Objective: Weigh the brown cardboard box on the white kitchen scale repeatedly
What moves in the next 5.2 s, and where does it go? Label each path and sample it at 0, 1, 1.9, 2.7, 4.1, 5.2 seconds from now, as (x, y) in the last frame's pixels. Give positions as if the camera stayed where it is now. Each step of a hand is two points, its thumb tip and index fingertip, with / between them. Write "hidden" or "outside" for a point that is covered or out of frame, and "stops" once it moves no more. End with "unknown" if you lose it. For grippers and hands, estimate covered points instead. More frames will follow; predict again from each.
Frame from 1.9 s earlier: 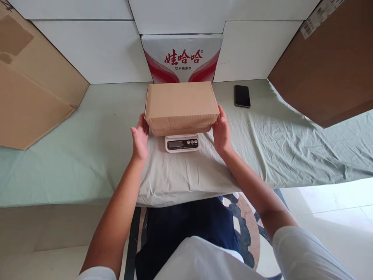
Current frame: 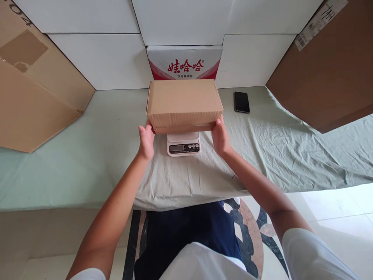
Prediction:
small brown cardboard box: (185, 107) (180, 95) (181, 96) (181, 95) (183, 113) (184, 114)
left hand: (137, 126)/(161, 115) (147, 100)/(165, 98) (123, 99)/(145, 94) (144, 100)/(163, 96) (140, 142)/(158, 121) (124, 140)/(143, 117)
right hand: (217, 118)/(211, 103) (206, 96)/(200, 91) (228, 92)/(218, 91) (208, 96)/(200, 90) (215, 126)/(212, 109) (226, 122)/(224, 107)

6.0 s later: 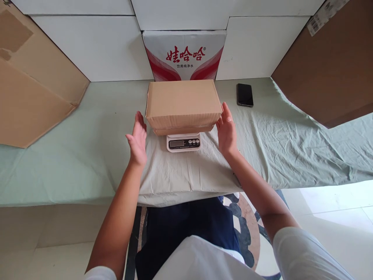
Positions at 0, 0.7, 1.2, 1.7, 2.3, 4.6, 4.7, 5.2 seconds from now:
small brown cardboard box: (184, 107) (184, 107) (184, 107) (184, 107) (182, 107) (180, 86) (180, 86) (180, 79)
left hand: (122, 135)/(141, 111) (124, 134)/(141, 111) (126, 134)/(142, 111) (128, 134)/(143, 111) (133, 138)/(153, 115) (144, 92)/(159, 90) (144, 92)/(159, 90) (141, 87)/(156, 84)
right hand: (228, 117)/(223, 101) (228, 117)/(221, 102) (226, 117)/(219, 102) (226, 118)/(217, 103) (223, 121)/(213, 102) unknown

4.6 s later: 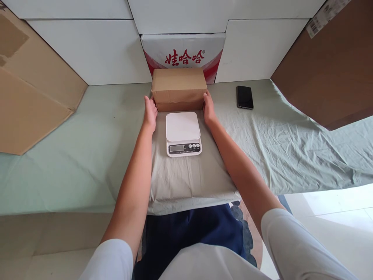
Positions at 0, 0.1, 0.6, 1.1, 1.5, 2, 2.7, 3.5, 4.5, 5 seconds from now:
small brown cardboard box: (179, 89) (180, 89) (179, 83) (186, 100) (184, 106) (183, 110) stops
left hand: (143, 96)/(158, 94) (143, 96)/(158, 94) (139, 91)/(155, 88) (139, 125)/(155, 114) (138, 132)/(152, 122) (137, 131)/(151, 125) (134, 131)/(151, 125) (133, 131)/(148, 122) (121, 133)/(142, 116) (123, 133)/(144, 115)

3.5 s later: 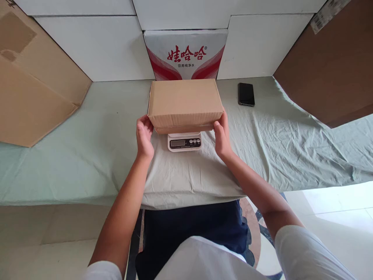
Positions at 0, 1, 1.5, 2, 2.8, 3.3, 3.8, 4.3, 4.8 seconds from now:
small brown cardboard box: (185, 106) (185, 106) (185, 106) (185, 106) (185, 106) (185, 106) (184, 106) (180, 74) (180, 87)
left hand: (136, 125)/(150, 117) (125, 126)/(145, 111) (126, 126)/(146, 111) (138, 125)/(154, 110) (135, 126)/(152, 110) (137, 126)/(155, 112) (141, 126)/(159, 113) unknown

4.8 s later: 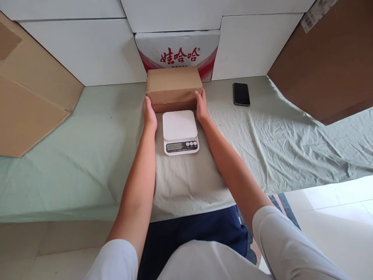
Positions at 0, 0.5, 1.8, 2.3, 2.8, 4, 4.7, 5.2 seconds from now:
small brown cardboard box: (174, 89) (175, 89) (175, 89) (172, 79) (175, 110) stops
left hand: (144, 94)/(153, 92) (121, 97)/(133, 89) (142, 93)/(154, 93) (134, 91)/(148, 86) (135, 133)/(146, 116) (140, 135)/(149, 118) (126, 136)/(133, 114) (126, 134)/(134, 114)
right hand: (197, 89)/(195, 83) (215, 87)/(214, 83) (198, 89)/(193, 84) (199, 84)/(197, 72) (205, 121)/(205, 100) (205, 123)/(209, 100) (221, 117)/(224, 98) (219, 117)/(220, 99)

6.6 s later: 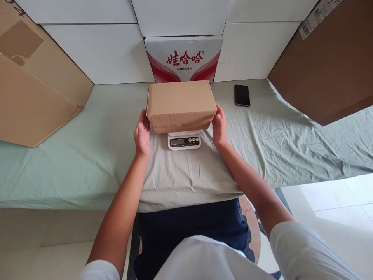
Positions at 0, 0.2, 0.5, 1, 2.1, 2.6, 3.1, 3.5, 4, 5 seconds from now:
small brown cardboard box: (181, 107) (181, 107) (181, 107) (181, 107) (181, 107) (180, 107) (179, 75) (179, 89) stops
left hand: (138, 127)/(145, 109) (138, 126)/(146, 110) (142, 128)/(150, 111) (145, 128)/(153, 113) (147, 126)/(156, 116) (149, 126)/(157, 116) (141, 86)/(154, 84) (150, 93)/(159, 92) (130, 93)/(141, 89) (150, 91)/(163, 94)
right hand: (217, 115)/(212, 103) (217, 115)/(211, 104) (217, 115)/(211, 104) (216, 115)/(210, 105) (214, 116)/(208, 107) (210, 119)/(207, 104) (204, 88)/(206, 73) (198, 90)/(199, 83) (216, 87)/(217, 82) (203, 91)/(199, 87)

